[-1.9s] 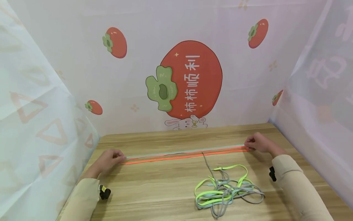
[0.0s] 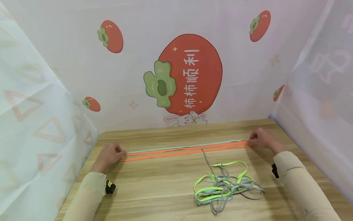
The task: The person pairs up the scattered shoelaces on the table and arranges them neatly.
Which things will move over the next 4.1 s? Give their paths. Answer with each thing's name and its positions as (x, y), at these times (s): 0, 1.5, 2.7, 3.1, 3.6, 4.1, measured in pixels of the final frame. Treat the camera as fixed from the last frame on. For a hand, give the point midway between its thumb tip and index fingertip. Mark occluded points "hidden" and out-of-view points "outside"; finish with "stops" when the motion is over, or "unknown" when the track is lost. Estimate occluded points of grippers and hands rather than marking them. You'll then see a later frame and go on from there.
light blue shoelace: (218, 193) (217, 195) (200, 199) (207, 194) (208, 185) (209, 183)
left hand: (121, 155) (155, 174) (184, 189) (181, 186) (171, 181) (161, 180)
right hand: (247, 144) (223, 185) (185, 190) (187, 185) (193, 182) (201, 183)

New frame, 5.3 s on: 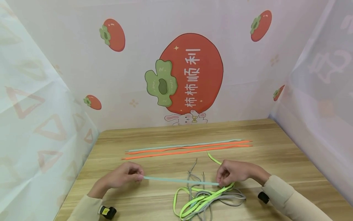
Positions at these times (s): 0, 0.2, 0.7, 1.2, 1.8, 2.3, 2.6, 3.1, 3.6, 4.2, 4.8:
light blue shoelace: (203, 183) (201, 182) (195, 182) (186, 180) (178, 178) (173, 174) (173, 171) (178, 162) (181, 152) (182, 144) (182, 143)
left hand: (139, 180) (135, 179) (128, 179) (116, 176) (102, 175) (98, 174) (99, 173) (101, 171) (109, 160) (115, 150) (118, 150)
right hand: (217, 187) (221, 186) (225, 188) (227, 187) (230, 183) (235, 178) (238, 170) (249, 156) (247, 147) (245, 139) (241, 137)

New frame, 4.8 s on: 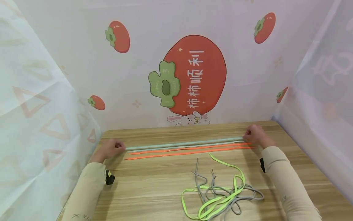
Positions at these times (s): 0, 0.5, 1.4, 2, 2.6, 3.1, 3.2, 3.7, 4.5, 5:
neon green shoelace: (223, 198) (223, 198) (223, 198) (223, 198) (223, 198) (224, 198) (224, 197) (226, 195) (225, 193) (225, 190)
left hand: (121, 150) (126, 149) (126, 149) (129, 144) (156, 150) (177, 158) (181, 158) (191, 162) (187, 164) (181, 164)
right hand: (244, 139) (241, 140) (242, 140) (236, 144) (217, 158) (211, 160) (210, 161) (198, 165) (191, 166) (194, 168)

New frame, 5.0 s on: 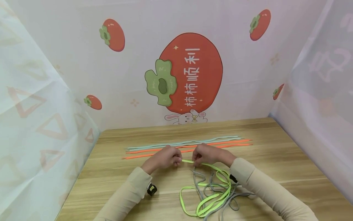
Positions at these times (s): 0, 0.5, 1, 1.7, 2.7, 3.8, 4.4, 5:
neon green shoelace: (222, 187) (223, 183) (219, 175) (209, 168) (196, 162) (183, 158) (185, 155) (185, 154)
left hand: (179, 162) (170, 163) (161, 165) (150, 168) (131, 167) (118, 166) stops
right hand: (192, 166) (198, 168) (204, 169) (214, 171) (229, 163) (241, 156) (249, 152) (247, 150)

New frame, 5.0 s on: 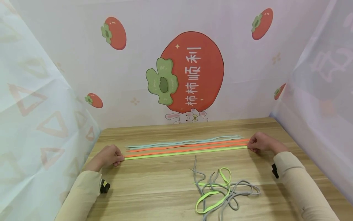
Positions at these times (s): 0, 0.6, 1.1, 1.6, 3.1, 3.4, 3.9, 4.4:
neon green shoelace: (217, 203) (217, 203) (217, 203) (217, 203) (219, 197) (216, 194) (211, 189) (208, 187)
left hand: (119, 162) (118, 162) (119, 161) (114, 164) (176, 161) (186, 162) (194, 164) (192, 160)
right hand: (248, 149) (247, 150) (246, 149) (251, 150) (211, 166) (203, 162) (196, 159) (193, 160)

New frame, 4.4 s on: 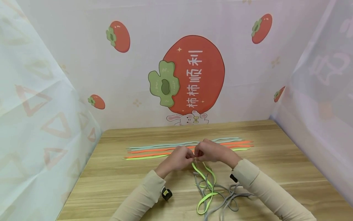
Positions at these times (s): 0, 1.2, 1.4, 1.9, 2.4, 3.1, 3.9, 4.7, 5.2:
neon green shoelace: (210, 187) (191, 163) (191, 162) (189, 162) (187, 161) (185, 160) (182, 158) stops
left hand: (193, 161) (178, 170) (173, 171) (158, 172) (144, 173) (129, 172) (117, 170) (112, 167) (113, 166)
right hand: (194, 161) (202, 161) (204, 161) (211, 159) (218, 158) (227, 157) (239, 155) (247, 152) (247, 154)

